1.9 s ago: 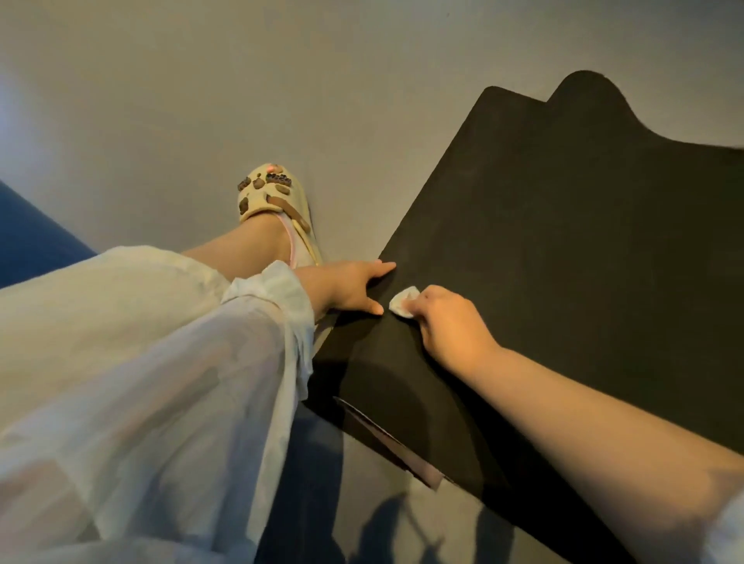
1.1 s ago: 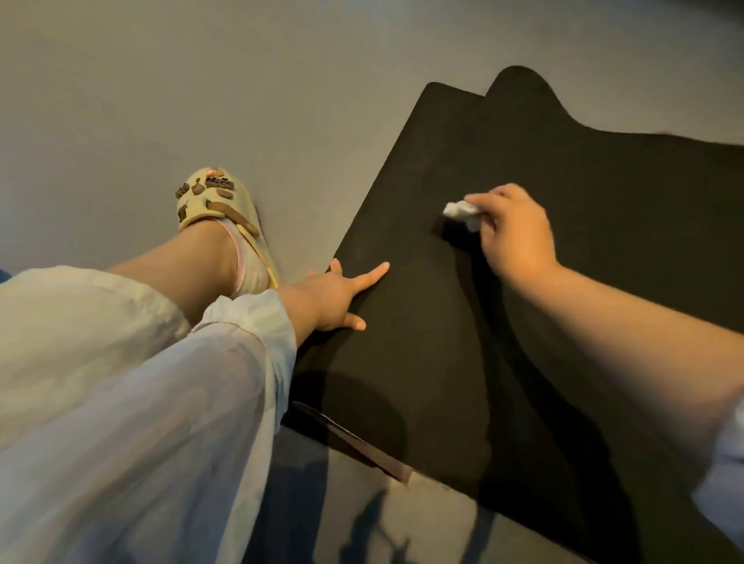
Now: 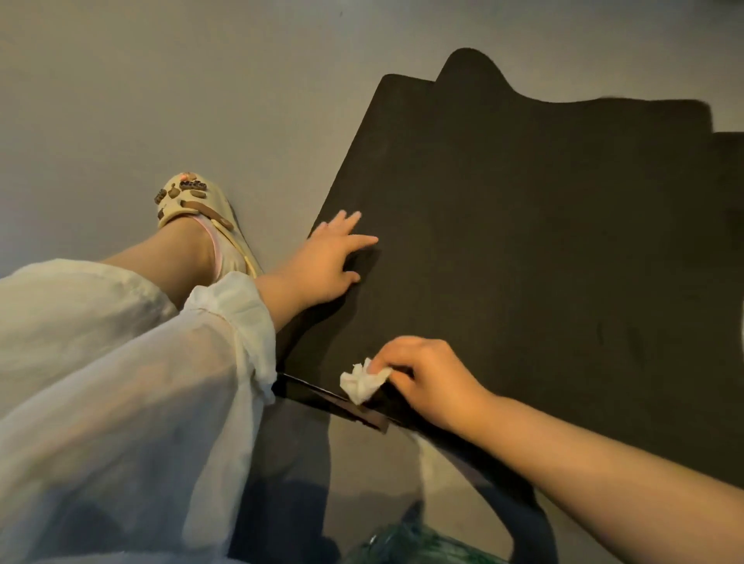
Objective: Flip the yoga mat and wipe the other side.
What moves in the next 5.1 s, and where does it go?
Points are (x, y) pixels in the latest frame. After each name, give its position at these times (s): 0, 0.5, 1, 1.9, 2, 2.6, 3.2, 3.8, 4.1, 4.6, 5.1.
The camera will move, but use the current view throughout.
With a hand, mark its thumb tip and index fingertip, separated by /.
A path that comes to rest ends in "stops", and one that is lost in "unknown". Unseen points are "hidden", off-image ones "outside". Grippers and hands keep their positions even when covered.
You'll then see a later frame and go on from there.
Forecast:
crumpled white wipe: (363, 381) (443, 248) (460, 179) (433, 336) (457, 265) (474, 208) (413, 392) (513, 212) (487, 248) (463, 372) (472, 401)
left hand: (361, 275)/(379, 232) (448, 253)/(453, 241) (455, 184)/(467, 176) (424, 328)/(443, 325) (444, 259)/(458, 250) (464, 208)/(471, 205) (411, 396)/(408, 392) (500, 210)/(512, 197) (475, 250)/(485, 240) (453, 380)/(473, 361) (476, 405)/(478, 409)
right hand: (386, 372)/(368, 371) (513, 292)/(506, 266) (517, 310)/(515, 284) (563, 301)/(553, 287) (581, 313)/(574, 298) (571, 326)/(565, 305) (570, 330)/(568, 303) (573, 328)/(565, 306) (574, 328)/(566, 305) (571, 325)/(566, 297) (618, 382)/(607, 349)

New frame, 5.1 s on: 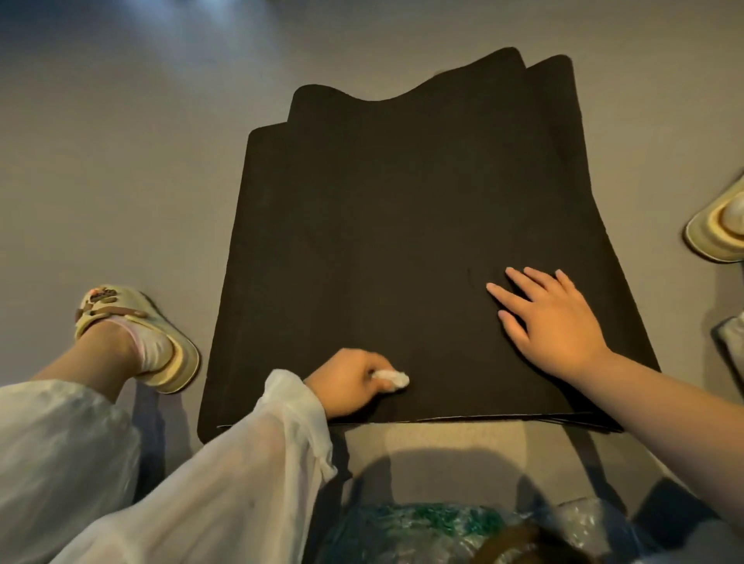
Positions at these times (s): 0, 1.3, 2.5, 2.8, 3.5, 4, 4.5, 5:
crumpled white wipe: (392, 379) (415, 268) (407, 236) (430, 184) (432, 250) (438, 390) (448, 182) (454, 201)
left hand: (395, 381)/(401, 383) (421, 269)/(429, 275) (401, 239)/(411, 234) (424, 181)/(418, 175) (430, 258)/(441, 250) (444, 437)/(448, 415) (437, 188)/(444, 175) (443, 210)/(451, 208)

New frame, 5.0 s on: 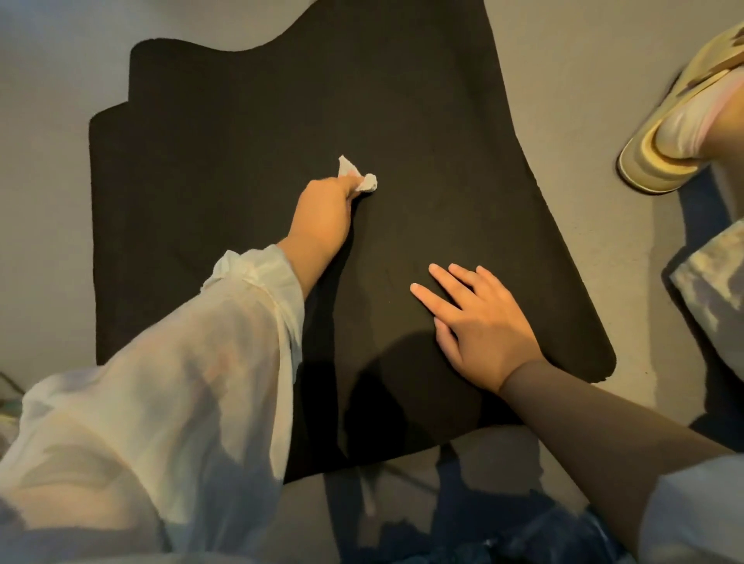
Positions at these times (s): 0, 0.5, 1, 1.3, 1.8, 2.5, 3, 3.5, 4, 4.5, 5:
crumpled white wipe: (357, 177) (385, 325) (400, 399) (362, 309) (350, 168) (386, 243) (443, 491) (390, 144) (403, 162) (466, 349) (455, 275)
folded black yoga mat: (325, 238) (325, 238) (313, 264) (313, 269) (298, 260) stops
left hand: (346, 191)/(357, 185) (368, 351)/(390, 316) (391, 420)/(412, 393) (342, 315)/(357, 290) (340, 177)/(341, 158) (378, 256)/(392, 247) (435, 546)/(437, 510) (383, 148)/(387, 140) (399, 167)/(403, 168) (463, 363)/(476, 353) (435, 321)/(400, 265)
right hand: (438, 315)/(420, 284) (433, 319)/(414, 280) (496, 276)/(541, 251) (500, 305)/(543, 276) (491, 312)/(498, 259) (493, 308)/(494, 261) (495, 309)/(495, 260) (493, 310)/(493, 261) (494, 311)/(493, 263) (477, 342)/(462, 291) (462, 286)/(459, 273)

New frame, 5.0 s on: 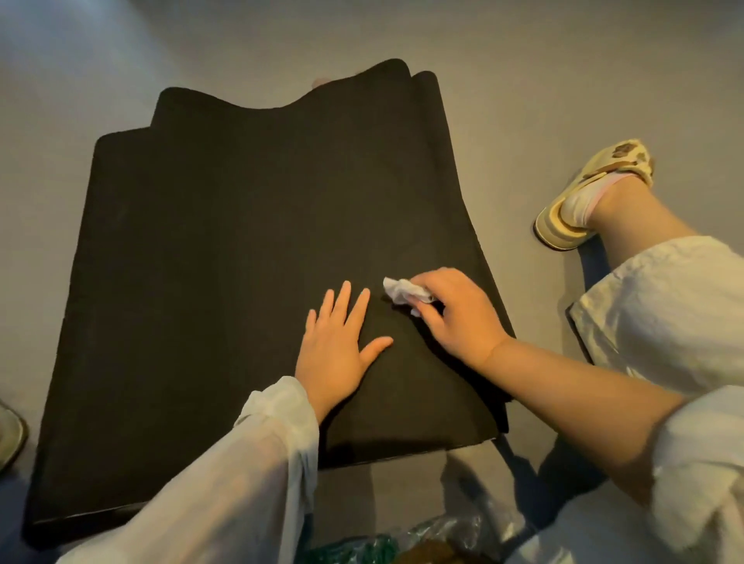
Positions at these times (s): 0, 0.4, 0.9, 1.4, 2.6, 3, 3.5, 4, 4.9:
crumpled white wipe: (406, 292) (408, 197) (379, 391) (396, 201) (415, 202) (432, 356) (432, 230) (440, 268) (445, 328)
folded black yoga mat: (267, 279) (267, 279) (267, 279) (267, 279) (267, 279) (267, 279) (267, 279) (267, 279) (253, 290)
left hand: (388, 330)/(363, 284) (379, 339)/(357, 294) (346, 330)/(350, 296) (367, 333)/(356, 294) (365, 335)/(358, 296) (366, 333)/(358, 298) (367, 331)/(357, 299) (366, 333)/(357, 298) (388, 282)/(359, 262)
right hand: (411, 301)/(409, 291) (422, 202)/(412, 194) (394, 407)/(379, 405) (412, 207)/(396, 201) (428, 202)/(419, 203) (441, 360)/(426, 358) (446, 233)/(432, 228) (450, 266)/(441, 267) (434, 312)/(432, 318)

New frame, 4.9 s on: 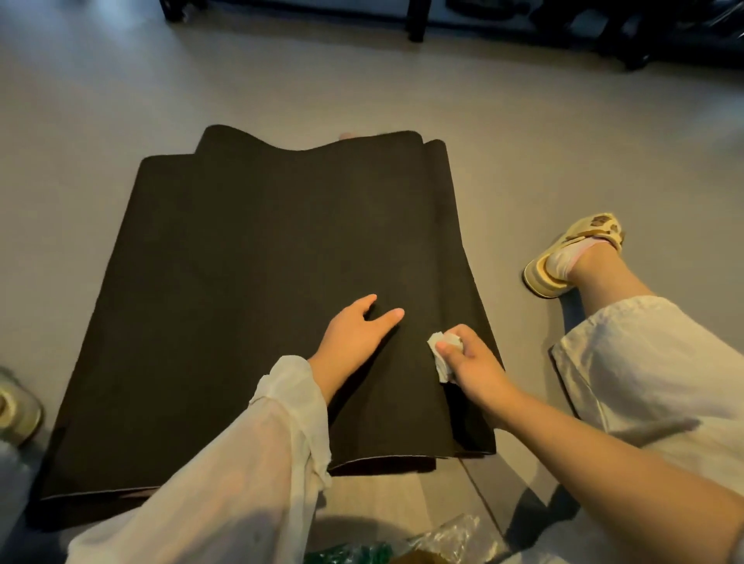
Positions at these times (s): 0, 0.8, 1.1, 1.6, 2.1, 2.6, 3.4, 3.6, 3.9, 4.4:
crumpled white wipe: (444, 352) (274, 300) (253, 264) (199, 244) (160, 367) (144, 436) (149, 553) (215, 330) (220, 398) (274, 356)
folded black yoga mat: (279, 302) (315, 291) stops
left hand: (399, 306)/(372, 289) (208, 313)/(186, 290) (190, 333)/(118, 308) (199, 344)/(138, 314) (150, 338)/(135, 315) (192, 344)/(139, 313) (191, 346)/(138, 312) (192, 348)/(137, 314) (192, 348)/(138, 315) (283, 320)/(292, 319)
right hand: (436, 337)/(433, 343) (261, 296)/(260, 295) (251, 263)/(244, 260) (204, 241)/(197, 239) (160, 368)/(147, 370) (165, 420)/(142, 424) (147, 544)/(153, 553) (234, 336)/(215, 330) (229, 409)/(217, 412) (275, 350)/(275, 339)

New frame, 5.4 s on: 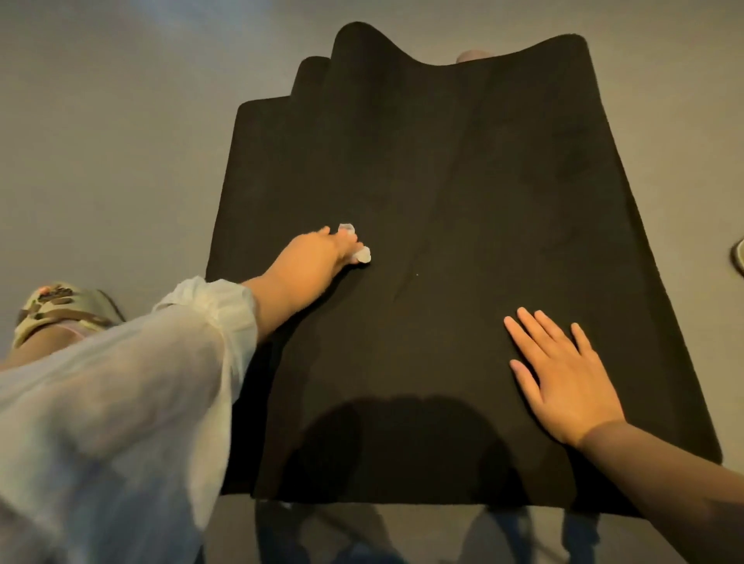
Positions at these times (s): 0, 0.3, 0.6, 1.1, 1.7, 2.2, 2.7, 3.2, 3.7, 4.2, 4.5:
crumpled white wipe: (355, 244) (334, 405) (384, 366) (388, 191) (400, 436) (444, 202) (422, 257) (440, 462) (453, 283) (466, 198) (459, 245)
left hand: (342, 252)/(357, 243) (315, 444)/(342, 396) (373, 374)/(388, 346) (371, 203)/(385, 199) (380, 455)/(397, 424) (434, 201)/(442, 190) (416, 266)/(419, 250) (422, 466)/(457, 443) (451, 283)/(460, 282) (458, 201)/(455, 189) (439, 254)/(453, 237)
right hand: (514, 352)/(513, 315) (514, 359)/(513, 316) (514, 359)/(513, 317) (517, 355)/(515, 318) (516, 358)/(511, 318) (517, 358)/(510, 319) (515, 357)/(509, 318) (512, 357)/(507, 319) (560, 365)/(564, 319) stops

